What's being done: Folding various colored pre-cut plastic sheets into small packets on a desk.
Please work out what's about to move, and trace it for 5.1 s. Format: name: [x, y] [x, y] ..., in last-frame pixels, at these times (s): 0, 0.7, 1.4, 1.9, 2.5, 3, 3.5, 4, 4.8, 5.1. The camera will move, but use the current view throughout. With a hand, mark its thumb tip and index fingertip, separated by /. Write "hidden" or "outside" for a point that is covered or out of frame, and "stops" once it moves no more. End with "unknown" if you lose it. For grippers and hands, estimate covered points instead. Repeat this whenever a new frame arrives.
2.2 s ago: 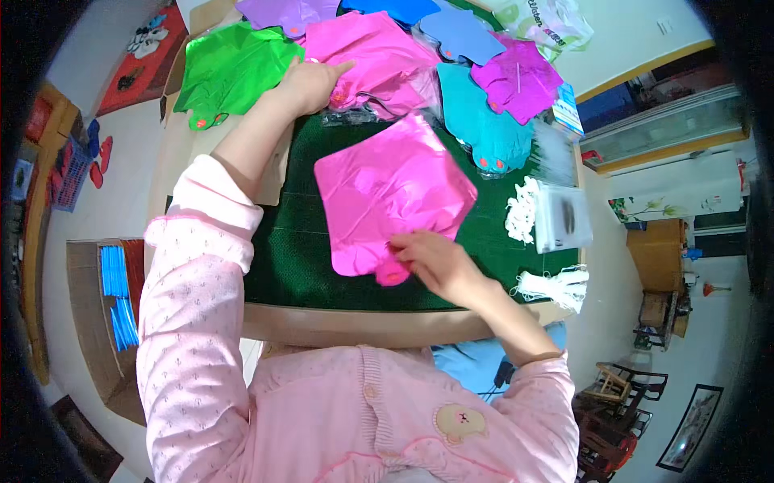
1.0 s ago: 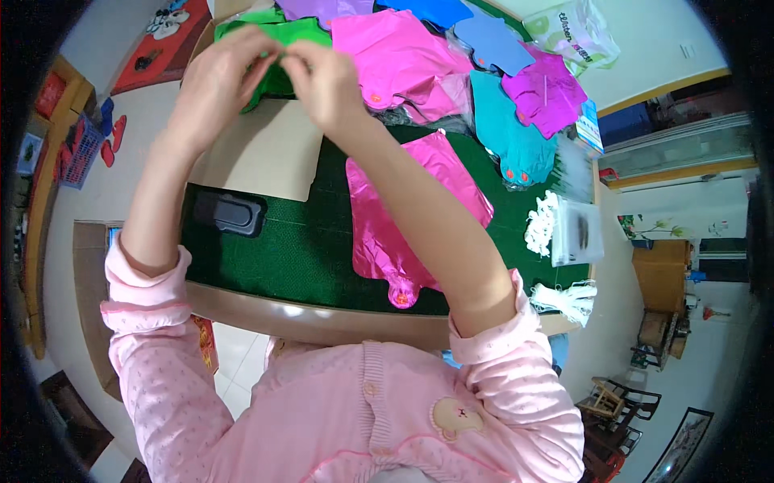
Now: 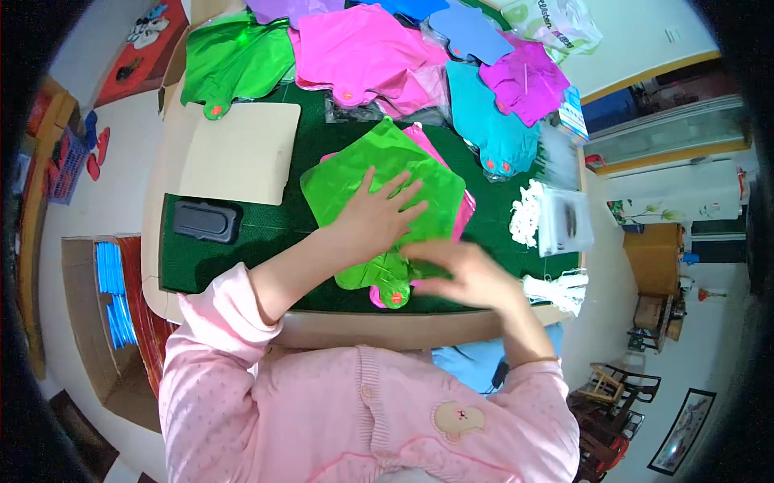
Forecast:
green plastic sheet: [382, 199] [340, 253] stops
teal plastic sheet: [490, 121] [493, 117] [434, 159] [369, 213] [449, 247] [449, 247] [449, 247] [415, 214] [407, 200] [403, 198]
teal plastic sheet: hidden hidden [432, 154] [337, 71] [349, 97] [372, 47] [382, 37] stops
teal plastic sheet: hidden hidden [437, 156] [348, 62] [387, 103] [499, 90] [567, 97] [482, 108] [482, 116] [482, 116]
left hand: [403, 232]/[423, 203] [412, 233]/[428, 204] [424, 195]/[426, 193] [292, 88]/[299, 94] [389, 123]/[380, 115] [334, 36]/[330, 46] [416, 174]/[396, 127] [370, 182]/[368, 150] [350, 168]/[350, 148] [349, 166]/[346, 145]
right hand: [423, 281]/[411, 256] [503, 164]/[507, 164] [451, 188]/[466, 191] [409, 275]/[421, 268] [443, 167]/[421, 143] [554, 139]/[540, 124] [545, 165]/[534, 135] [510, 161]/[498, 144] [517, 124]/[526, 105] [509, 94]/[522, 84]

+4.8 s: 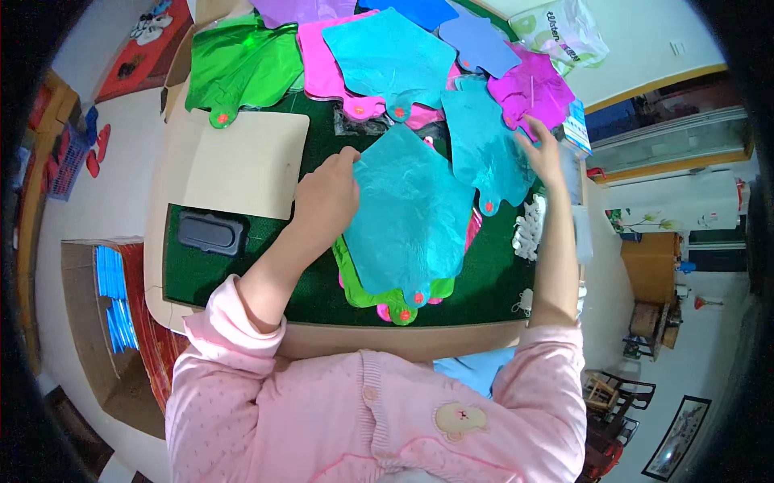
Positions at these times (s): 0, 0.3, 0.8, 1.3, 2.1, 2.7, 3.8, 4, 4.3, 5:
magenta plastic sheet: [531, 92] [531, 92] [531, 92] [531, 92] [531, 103] [359, 127] [451, 134] [592, 36] [541, 92] [527, 97]
magenta plastic sheet: hidden hidden hidden hidden [531, 103] [359, 133] [373, 126] [367, 131] [370, 109] [390, 168]
magenta plastic sheet: hidden hidden hidden hidden [531, 103] [359, 132] [366, 131] [367, 130] [371, 109] [390, 170]
magenta plastic sheet: hidden hidden hidden hidden [531, 103] [359, 132] [366, 131] [367, 130] [371, 109] [390, 170]
left hand: [351, 181]/[352, 161] [351, 180]/[348, 159] [355, 181]/[348, 162] [350, 179]/[346, 160] [372, 171]/[371, 143] [353, 138]/[355, 120] [328, 124]/[299, 103] [313, 110]/[318, 109] [295, 105]/[304, 97] [338, 127]/[348, 120]
right hand: [516, 135]/[525, 116] [508, 105]/[521, 94] [522, 107]/[526, 110] [564, 165]/[569, 165] [562, 96]/[564, 96] [427, 175]/[432, 149] [532, 81]/[522, 55] [637, 76]/[634, 63] [547, 111]/[547, 106] [514, 127]/[476, 122]

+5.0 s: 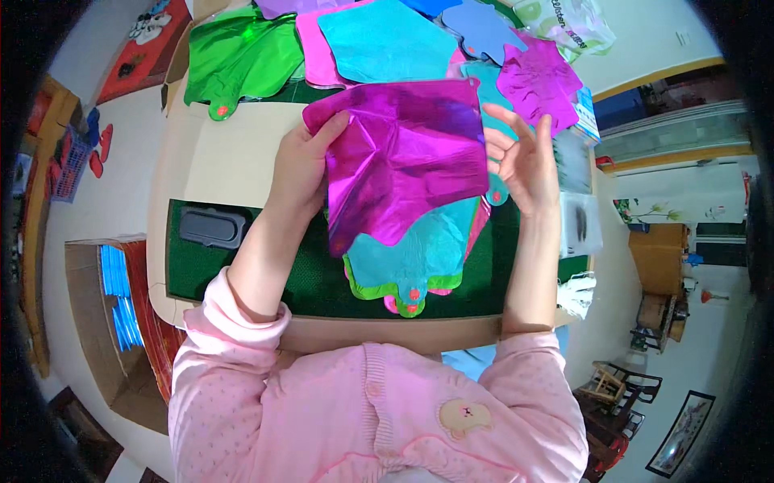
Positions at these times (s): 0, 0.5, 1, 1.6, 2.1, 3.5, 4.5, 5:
teal plastic sheet: [484, 85] [484, 85] [484, 85] [484, 85] [498, 106] [515, 120] stops
magenta plastic sheet: [399, 157] [409, 188] [495, 140] [527, 81] [548, 73] stops
magenta plastic sheet: [399, 159] [394, 194] [369, 176] [379, 184] [385, 189] [390, 81] [390, 70] [390, 70]
magenta plastic sheet: [399, 159] [394, 194] [378, 194] [422, 200] [425, 205] [414, 241] [413, 224] [425, 236]
left hand: [343, 115]/[354, 107] [357, 122]/[356, 128] [336, 115]/[342, 126] [348, 126]/[355, 137] [353, 128]/[357, 143] [341, 17]/[326, 22] [399, 201]/[401, 168] [391, 205]/[395, 173]
right hand: [527, 115]/[488, 110] [486, 125]/[477, 138] [554, 116]/[545, 113] [504, 121]/[505, 105] [486, 99]/[475, 93] [456, 178]/[456, 169] [455, 185]/[465, 190] [463, 197]/[474, 195]

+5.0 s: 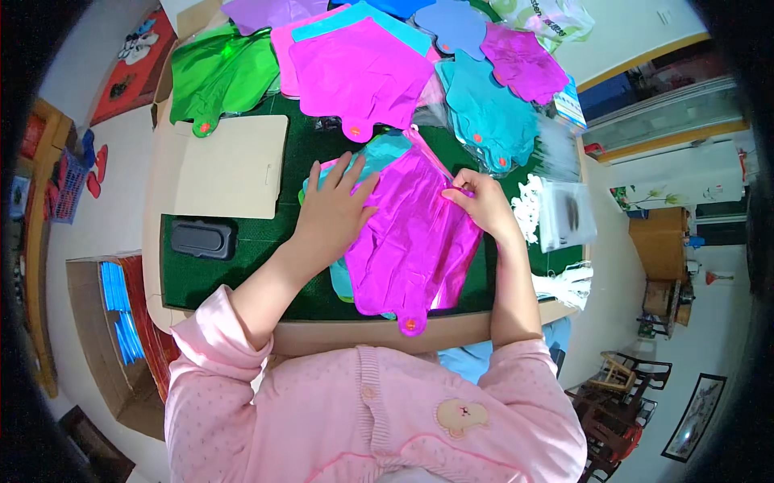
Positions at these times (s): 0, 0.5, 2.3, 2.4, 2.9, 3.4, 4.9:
magenta plastic sheet: [409, 235] [388, 217] [418, 150] stops
green plastic sheet: [224, 75] [224, 75] [373, 119] [379, 136] [501, 134] [429, 235] [381, 225]
green plastic sheet: hidden hidden [361, 113] [358, 109] [321, 112] [275, 82] [413, 85]
green plastic sheet: hidden hidden [364, 108] [361, 104] [323, 108] [267, 80] [233, 78]
left hand: [372, 207]/[374, 174] [229, 122]/[230, 98] [345, 136]/[359, 120] [337, 130]/[350, 116] [295, 110]/[305, 96] [239, 97]/[258, 84] [187, 74]/[197, 69]
right hand: [446, 195]/[457, 191] [438, 178]/[451, 178] [428, 204]/[417, 194] [432, 214]/[423, 203] [552, 226]/[547, 219] [399, 308]/[391, 294] [452, 79]/[443, 85]

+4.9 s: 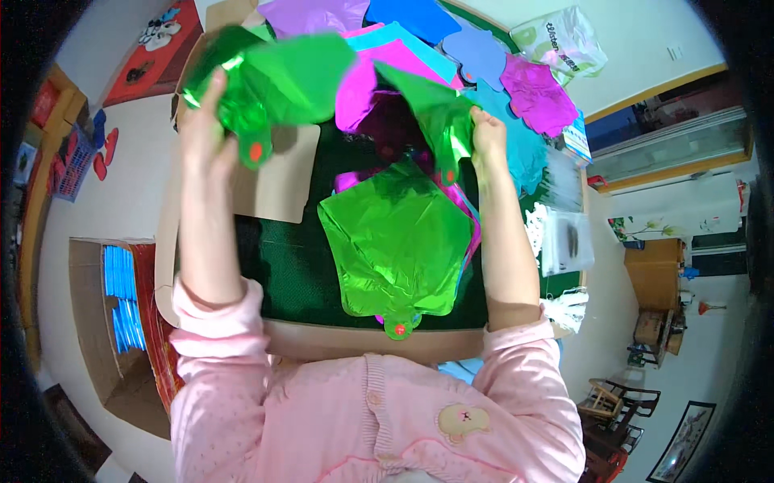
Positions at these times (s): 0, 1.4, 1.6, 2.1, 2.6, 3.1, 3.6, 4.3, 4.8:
green plastic sheet: [435, 111] [408, 80] stops
light purple plastic sheet: [314, 14] [314, 14] [318, 0] outside [452, 171] [433, 189] [426, 159] [424, 175] [392, 176]
light purple plastic sheet: hidden [307, 7] [310, 3] outside [448, 169] [433, 187] [429, 158] [432, 173] [498, 180]
light purple plastic sheet: hidden hidden [309, 3] outside [437, 171] [423, 188] [420, 159] [423, 175] [493, 181]
left hand: [221, 73]/[228, 69] [290, 22]/[291, 29] [299, 14]/[297, 24] outside [411, 177]/[417, 156] [408, 221]/[418, 186] [391, 184]/[398, 165] [386, 168]/[396, 162] [356, 150]/[366, 143]
right hand: [467, 106]/[458, 111] [468, 189]/[484, 163] [468, 191]/[483, 165] [462, 194]/[475, 166] [484, 177]/[492, 145] [507, 172]/[497, 152] [500, 179]/[500, 158] [508, 165]/[500, 171] [547, 170]/[537, 164]

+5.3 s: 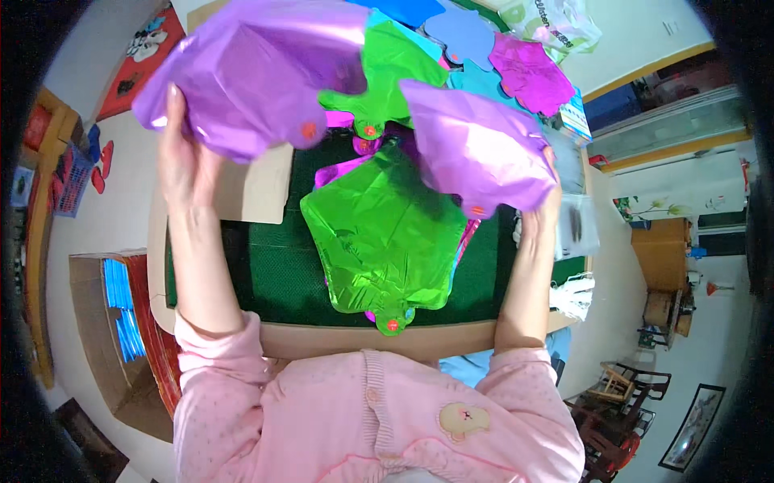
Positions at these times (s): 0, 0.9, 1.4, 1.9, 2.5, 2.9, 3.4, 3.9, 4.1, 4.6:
light purple plastic sheet: [254, 78] [298, 12] [280, 20] stops
light purple plastic sheet: [481, 147] [474, 126] [458, 169] [469, 89] [374, 81] [351, 60] stops
light purple plastic sheet: [479, 150] [456, 146] [402, 168] [354, 210] [388, 225] [383, 237] stops
blue plastic sheets: [392, 1] [392, 1] [392, 1] [392, 1] [392, 1] [392, 1] outside [328, 82] [360, 124] [381, 160]
left hand: [166, 87]/[187, 67] outside/[282, 13] [360, 189]/[357, 181] [324, 189]/[330, 189] [341, 225]/[333, 180] [361, 233]/[372, 189] [354, 229]/[360, 199] [264, 141]/[310, 117] [316, 147]/[320, 126] [349, 174]/[346, 142]
right hand: [548, 149]/[530, 139] [536, 184]/[523, 162] [537, 147]/[530, 139] [529, 75]/[525, 72] [441, 82]/[439, 82] [442, 48]/[451, 43] outside [432, 146]/[425, 129] [462, 171]/[468, 162] [471, 162]/[463, 157]

